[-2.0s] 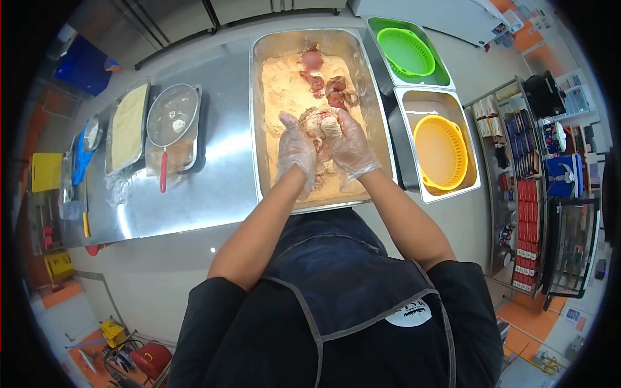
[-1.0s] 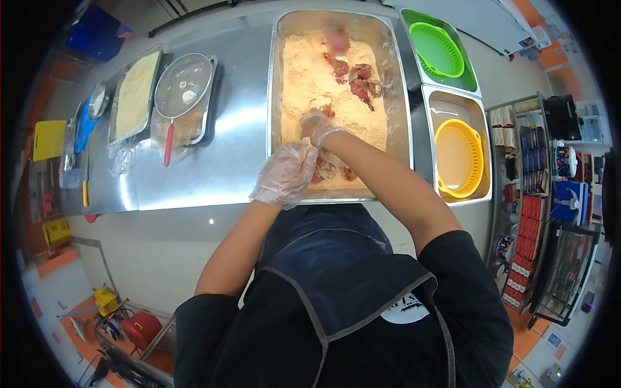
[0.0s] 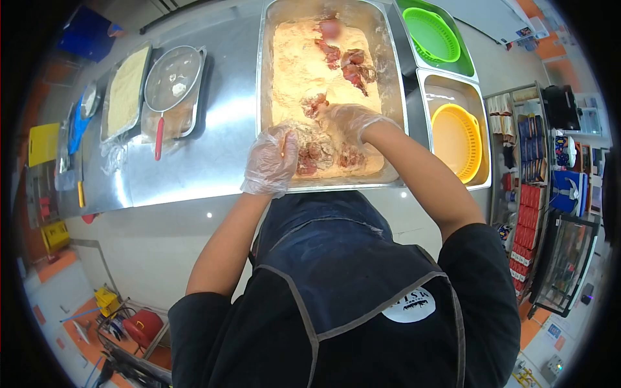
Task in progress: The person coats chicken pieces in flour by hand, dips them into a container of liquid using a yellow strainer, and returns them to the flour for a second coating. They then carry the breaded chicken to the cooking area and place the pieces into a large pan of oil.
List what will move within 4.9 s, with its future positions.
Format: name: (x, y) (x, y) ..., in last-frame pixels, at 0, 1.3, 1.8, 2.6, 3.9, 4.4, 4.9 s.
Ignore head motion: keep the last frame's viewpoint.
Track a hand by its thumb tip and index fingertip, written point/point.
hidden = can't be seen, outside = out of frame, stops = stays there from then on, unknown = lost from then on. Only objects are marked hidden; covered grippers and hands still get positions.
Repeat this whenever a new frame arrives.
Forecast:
pile of floured chicken pieces: (326, 153) (326, 153) (326, 153) (326, 153) (335, 141) (323, 144) (329, 142)
bunch of raw chicken pieces: (345, 58) (345, 58) (335, 45) (322, 87) hidden hidden hidden
left hand: (293, 134)/(290, 125) (295, 136)/(291, 129) (296, 141)/(294, 141) (298, 146)/(295, 143) (334, 94)/(324, 102) (305, 88)/(310, 100) (330, 98)/(328, 110)
right hand: (338, 140)/(338, 129) (327, 91)/(324, 85) (333, 60)/(346, 55) (274, 76)/(283, 74) (352, 113)/(362, 119) (349, 100)/(351, 108) (337, 104)/(343, 112)

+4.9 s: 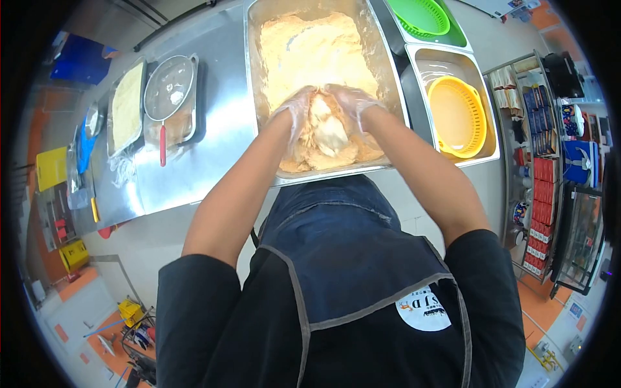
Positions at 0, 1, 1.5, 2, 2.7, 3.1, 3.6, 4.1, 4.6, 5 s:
left hand: (319, 83)/(320, 96) (302, 88)/(289, 95) (332, 84)/(325, 88) (308, 81)/(328, 93) (291, 71)/(305, 85) (312, 102)/(307, 105) (321, 90)/(323, 99) (331, 83)/(325, 94) (309, 91)/(322, 104) (289, 81)/(292, 91)
right hand: (326, 88)/(336, 96) (312, 99)/(322, 100) (351, 86)/(346, 95) (340, 86)/(337, 93) (345, 59)/(348, 67) (325, 99)/(330, 95) (350, 74)/(348, 81) (353, 96)/(349, 105) (336, 95)/(338, 103) (326, 52)/(330, 59)

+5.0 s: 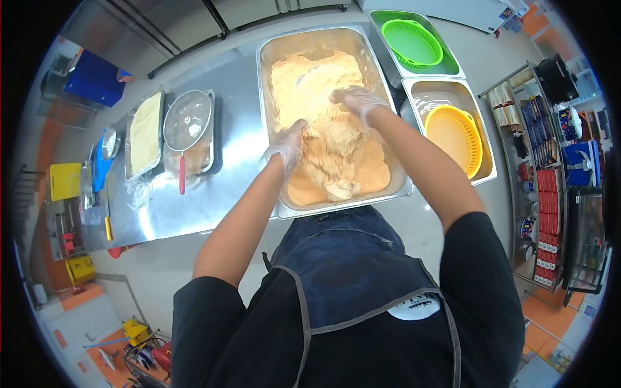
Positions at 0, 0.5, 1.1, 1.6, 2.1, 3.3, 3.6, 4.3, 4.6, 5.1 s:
pile of floured chicken pieces: (333, 155) (329, 165) (342, 111) (341, 113) (334, 148) (325, 150) (333, 152) (332, 168) (337, 148) (350, 165)
left hand: (300, 121)/(302, 129) (312, 123)/(310, 134) (326, 76)/(309, 70) (326, 90)/(308, 74) (334, 116)/(346, 118) (321, 97)/(309, 103) (324, 110)/(319, 121) (338, 138)/(344, 155) (335, 119)/(349, 134) (339, 135)/(343, 146)
right hand: (332, 93)/(336, 98) (341, 138)/(348, 130) (347, 76)/(349, 67) (364, 88)/(362, 75) (348, 120)/(341, 132) (320, 125)/(325, 123) (337, 128)/(344, 131) (345, 146)/(351, 144) (353, 112)/(342, 122) (355, 113)/(341, 131)

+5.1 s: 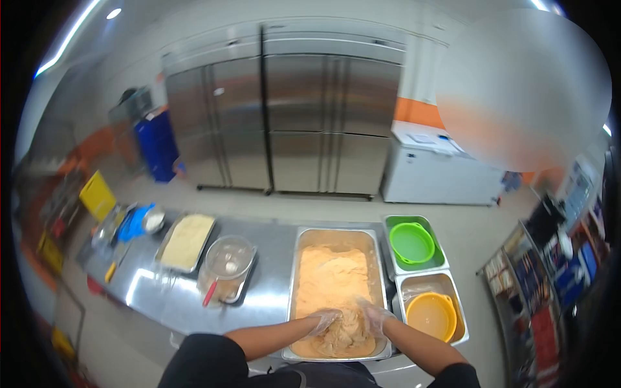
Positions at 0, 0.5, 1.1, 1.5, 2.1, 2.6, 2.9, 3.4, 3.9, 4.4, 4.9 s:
pile of floured chicken pieces: (344, 333) (343, 327) (334, 335) (334, 335) (334, 328) (333, 328) (326, 337) (325, 332) (331, 331) (326, 329) (324, 332)
left hand: (342, 311)/(342, 319) (328, 306)/(336, 316) (332, 284)/(318, 283) (333, 295)/(329, 303) (340, 291)/(339, 299) (343, 300)/(343, 310) (330, 311)/(329, 319) (330, 308)/(330, 312) (340, 306)/(349, 316) (339, 286)/(323, 287) (339, 310)/(330, 305)
right hand: (356, 298)/(343, 309) (362, 313)/(349, 320) (336, 307)/(341, 303) (344, 304)/(348, 309) (346, 299)/(343, 302) (345, 296)/(335, 304) (339, 312)/(337, 321) (333, 309)/(330, 313) (341, 305)/(337, 310) (332, 307)/(339, 303) (338, 321)/(342, 323)

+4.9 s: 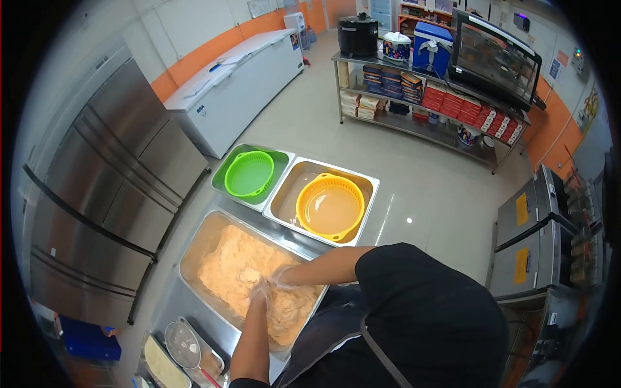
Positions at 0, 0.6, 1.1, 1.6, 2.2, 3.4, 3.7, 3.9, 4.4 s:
pile of floured chicken pieces: (283, 306) (276, 306) (280, 301) (285, 304) (281, 301) (277, 300) (282, 300) (268, 304) (276, 308)
left hand: (267, 281)/(261, 284) (265, 273)/(258, 273) (258, 289)/(275, 289) (265, 295)/(279, 295) (242, 293)/(256, 293) (259, 287)/(278, 283) (263, 296)/(258, 306) (247, 267)/(236, 270) (260, 277)/(274, 285)
right hand: (277, 290)/(283, 284) (296, 295)/(293, 295) (260, 283)/(265, 283) (274, 293)/(281, 287) (254, 278)/(258, 277) (271, 298)/(278, 295) (256, 269)/(264, 268) (262, 290)/(268, 286) (264, 294)/(269, 290)

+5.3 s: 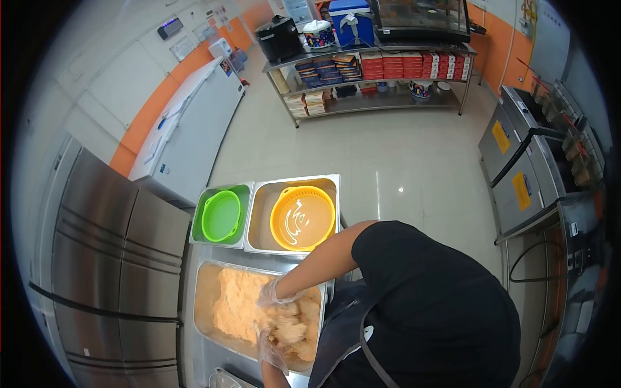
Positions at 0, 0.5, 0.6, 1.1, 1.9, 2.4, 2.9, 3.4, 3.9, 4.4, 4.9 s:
pile of floured chicken pieces: (286, 326) (284, 325) (282, 324) (299, 326) (278, 318) (296, 323) (284, 321) (298, 318) (301, 329) (293, 320) (299, 320)
left hand: (264, 326)/(271, 322) (258, 323)/(272, 312) (254, 330)/(268, 320) (266, 316)/(279, 310) (263, 330)/(273, 328) (259, 335)/(271, 337) (251, 319)/(264, 312) (265, 318)/(279, 318) (258, 326)/(267, 325) (266, 313)/(275, 308) (270, 312)/(283, 306)
right hand: (270, 311)/(272, 306) (272, 316)/(278, 312) (268, 312)/(275, 310) (293, 315)/(298, 312) (242, 295)/(254, 292) (268, 325)/(269, 321) (249, 316)/(258, 314) (267, 307)/(277, 309) (282, 318)/(279, 314) (278, 312)/(275, 307) (283, 320)/(281, 317)

